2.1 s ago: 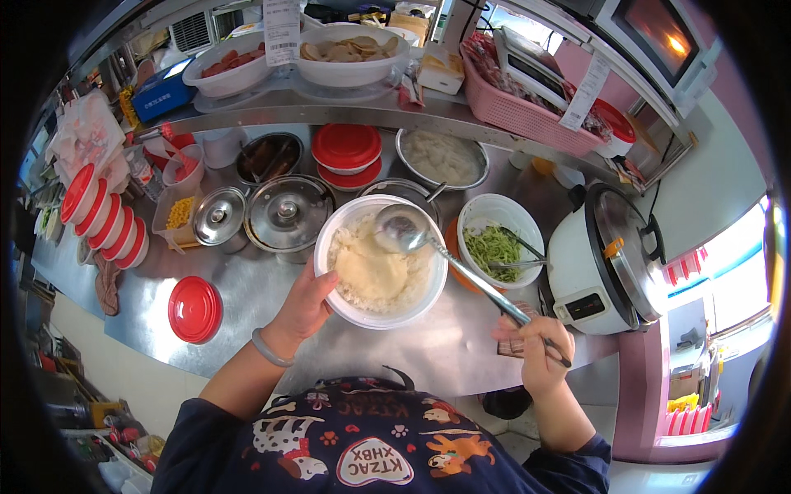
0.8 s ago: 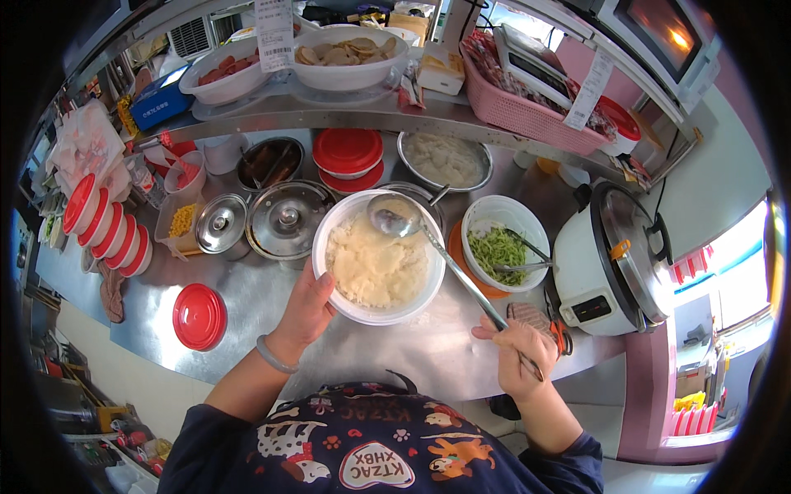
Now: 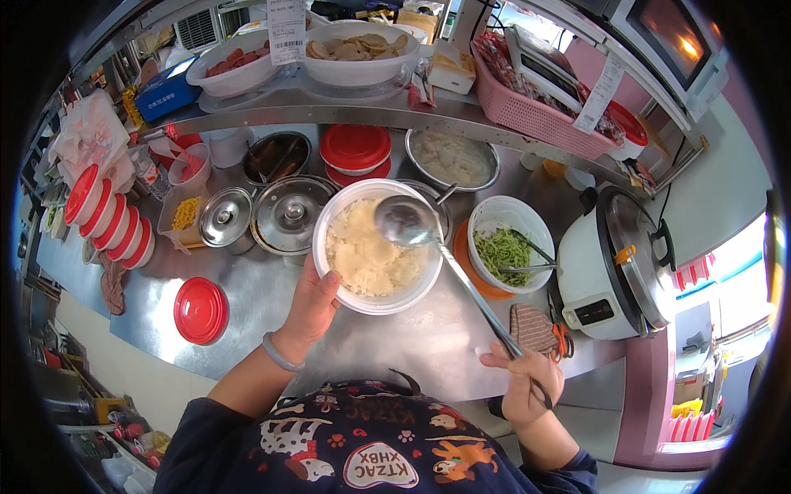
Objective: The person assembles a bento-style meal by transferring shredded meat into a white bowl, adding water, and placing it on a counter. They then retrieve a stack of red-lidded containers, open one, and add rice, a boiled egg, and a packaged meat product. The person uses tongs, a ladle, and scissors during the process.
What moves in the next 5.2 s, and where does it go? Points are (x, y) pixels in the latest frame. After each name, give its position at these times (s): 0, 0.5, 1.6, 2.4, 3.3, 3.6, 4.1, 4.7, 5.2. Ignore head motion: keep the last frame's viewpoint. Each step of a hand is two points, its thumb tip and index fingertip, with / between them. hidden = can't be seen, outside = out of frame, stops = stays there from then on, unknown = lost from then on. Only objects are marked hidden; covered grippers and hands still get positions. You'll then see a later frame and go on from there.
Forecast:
white bowl of rice: (377, 246) (370, 243) (368, 228) (330, 246) (329, 322) stops
long steel ladle: (456, 270) (440, 294) (461, 242) (484, 175) (489, 206) stops
left hand: (334, 273)/(338, 235) (320, 264)/(328, 232) (320, 248)/(330, 221) (263, 277)/(284, 257) (300, 324)/(310, 316) (302, 314)/(308, 311) (256, 257)/(260, 246) (250, 274)/(254, 267) (246, 282)/(252, 275)
right hand: (513, 356)/(507, 362) (522, 347)/(515, 348) (542, 287)/(536, 284) (503, 186)/(503, 185) (429, 440)/(427, 430) (401, 433)/(400, 423) (388, 308)/(405, 287) (352, 65)/(339, 54) (353, 63)/(357, 55)

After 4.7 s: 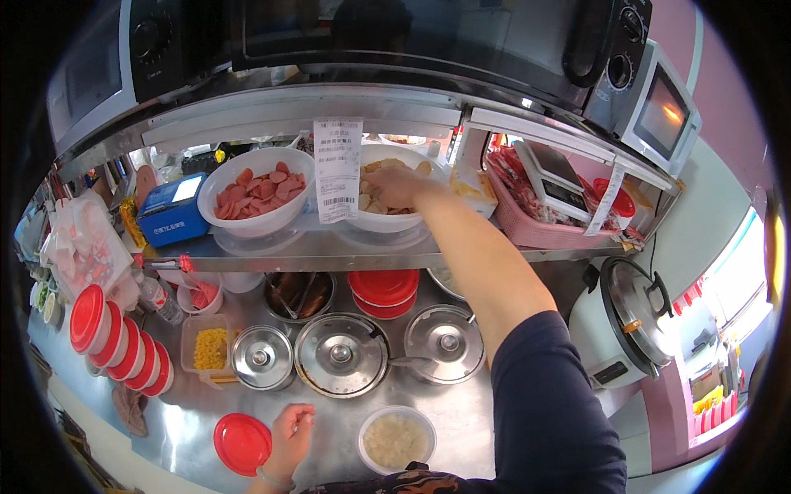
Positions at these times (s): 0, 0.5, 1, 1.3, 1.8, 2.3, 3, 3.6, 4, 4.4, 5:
stack of pale round slices: hidden hidden (385, 173) (402, 159) (388, 407) (425, 410) (419, 416) (406, 417) (400, 414) (417, 417) (400, 419)
left hand: (309, 417)/(311, 410) (308, 427)/(312, 419) (301, 430)/(304, 424) (307, 428)/(311, 422) (373, 430)/(380, 413) (369, 436)/(371, 430) (379, 419)/(381, 415) (379, 422)/(378, 414) (371, 433)/(370, 428) (374, 431)/(374, 426) (390, 426)/(389, 417)
right hand: (379, 198)/(362, 184) (378, 196)/(380, 184) (384, 199)/(382, 175) (399, 171)/(409, 150) (387, 409)/(388, 386) (420, 422)/(428, 403) (415, 427)/(422, 410) (402, 429)/(410, 412) (395, 426)/(402, 408) (423, 423)/(415, 414) (407, 426)/(406, 417)

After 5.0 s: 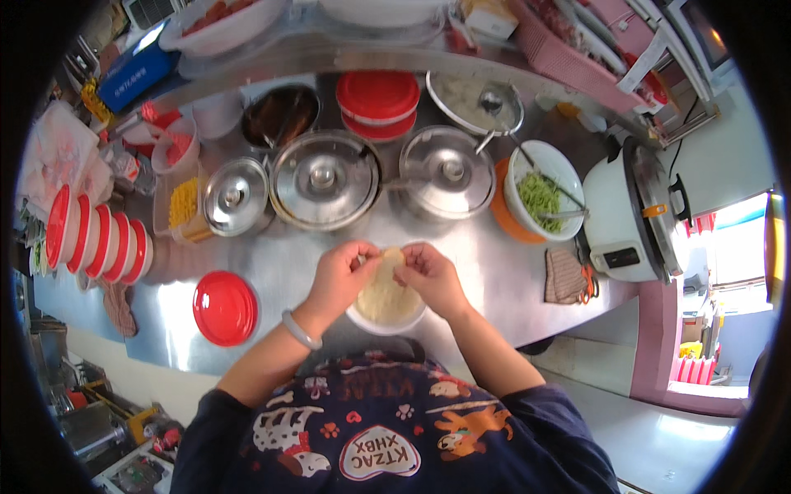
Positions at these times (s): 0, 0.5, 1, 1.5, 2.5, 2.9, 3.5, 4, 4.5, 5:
stack of pale round slices: (391, 258) outside hidden hidden hidden hidden hidden hidden hidden hidden
pale round slice: hidden hidden hidden outside (396, 263) (401, 267) (377, 266) (374, 271) stops
pale round slice: hidden hidden hidden outside (436, 262) (428, 269) (390, 265) (401, 270) stops
left hand: (378, 268)/(378, 256) (351, 259)/(356, 249) (297, 272)/(304, 267) (299, 274)/(307, 272) (383, 264)/(389, 255) (394, 262)/(396, 254) (366, 290)/(374, 278) (336, 275)/(334, 259) (414, 334)/(415, 334) outside
right hand: (398, 268)/(397, 257) outside outside outside (447, 262)/(445, 259) (440, 269)/(441, 266) (391, 269)/(392, 256) (513, 352)/(511, 340) outside outside

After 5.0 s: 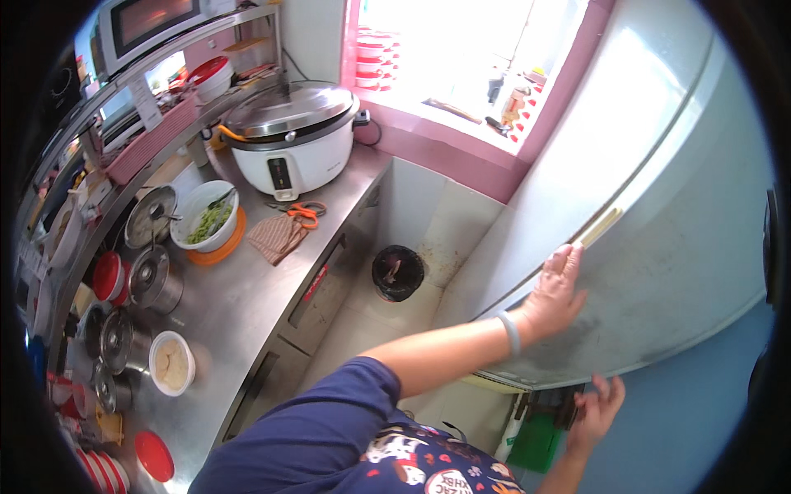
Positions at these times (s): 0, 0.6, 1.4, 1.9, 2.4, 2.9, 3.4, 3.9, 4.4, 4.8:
refrigerator door: (655, 253) (733, 375) (714, 419) (716, 414) (628, 407) (566, 279) hidden hidden hidden hidden
braised pork packet: hidden (682, 184) (681, 198) (730, 241) (538, 324) (352, 270) (267, 249) (267, 273) (316, 251) (391, 216)
orange-handled scissors: (300, 214) (300, 214) (300, 214) (300, 214) (300, 214) (300, 214) (300, 214) (292, 209) (375, 235) (432, 307)
left hand: (580, 290)/(575, 244) (543, 411)/(564, 410) (665, 174)/(659, 169) (700, 210)/(701, 210) (508, 318)/(509, 320) (362, 272)/(356, 270) (266, 274)/(254, 276) (261, 295)/(269, 285) (298, 267)/(310, 261) (374, 224)/(382, 226)
right hand: (594, 396)/(611, 376) outside/(620, 480) unknown

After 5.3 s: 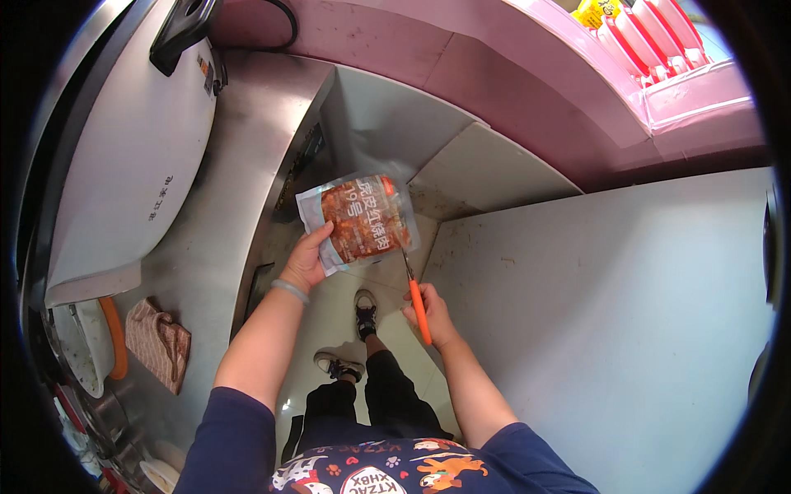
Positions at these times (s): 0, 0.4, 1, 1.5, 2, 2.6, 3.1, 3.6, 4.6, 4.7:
white bowl of rice: (161, 475) (161, 475) (161, 475) (161, 475) (161, 475) (161, 475) (168, 478) outside stops
braised pork packet: (360, 220) (357, 214) (357, 216) (335, 296) (242, 420) (182, 483) outside stops
orange-handled scissors: (415, 296) (411, 270) (406, 229) (414, 252) (238, 298) (151, 285) stops
left hand: (330, 222)/(342, 213) (330, 219)/(340, 210) (342, 217)/(348, 208) (313, 297)/(327, 291) (218, 433)/(225, 407) (201, 493)/(199, 478) (191, 489)/(195, 486) (180, 491)/(182, 485) outside outside
right hand: (399, 310)/(412, 295) (397, 287)/(412, 284) (395, 238)/(408, 247) (407, 258)/(418, 272) (249, 300)/(241, 273) outside/(182, 480) outside/(192, 493) outside/(187, 489) (182, 491)/(183, 486) (182, 493)/(182, 488)

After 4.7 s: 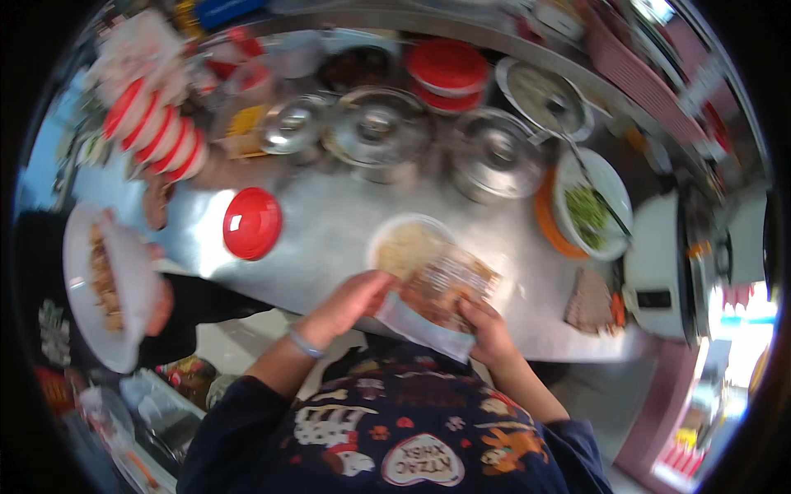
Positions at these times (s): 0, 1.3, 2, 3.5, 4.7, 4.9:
braised pork packet: (439, 300) (456, 290) (411, 261) (409, 264) (404, 264) (401, 263)
left hand: (385, 276)/(400, 289) (269, 315)/(266, 302) (384, 278)/(380, 273) (375, 274)/(369, 286) (373, 268)/(382, 261) (376, 258)/(380, 259)
right hand: (470, 304)/(454, 293) (477, 297)/(463, 285) (423, 280)/(416, 265) (414, 282)/(405, 298) (406, 278)/(393, 273) (408, 272)/(395, 270)

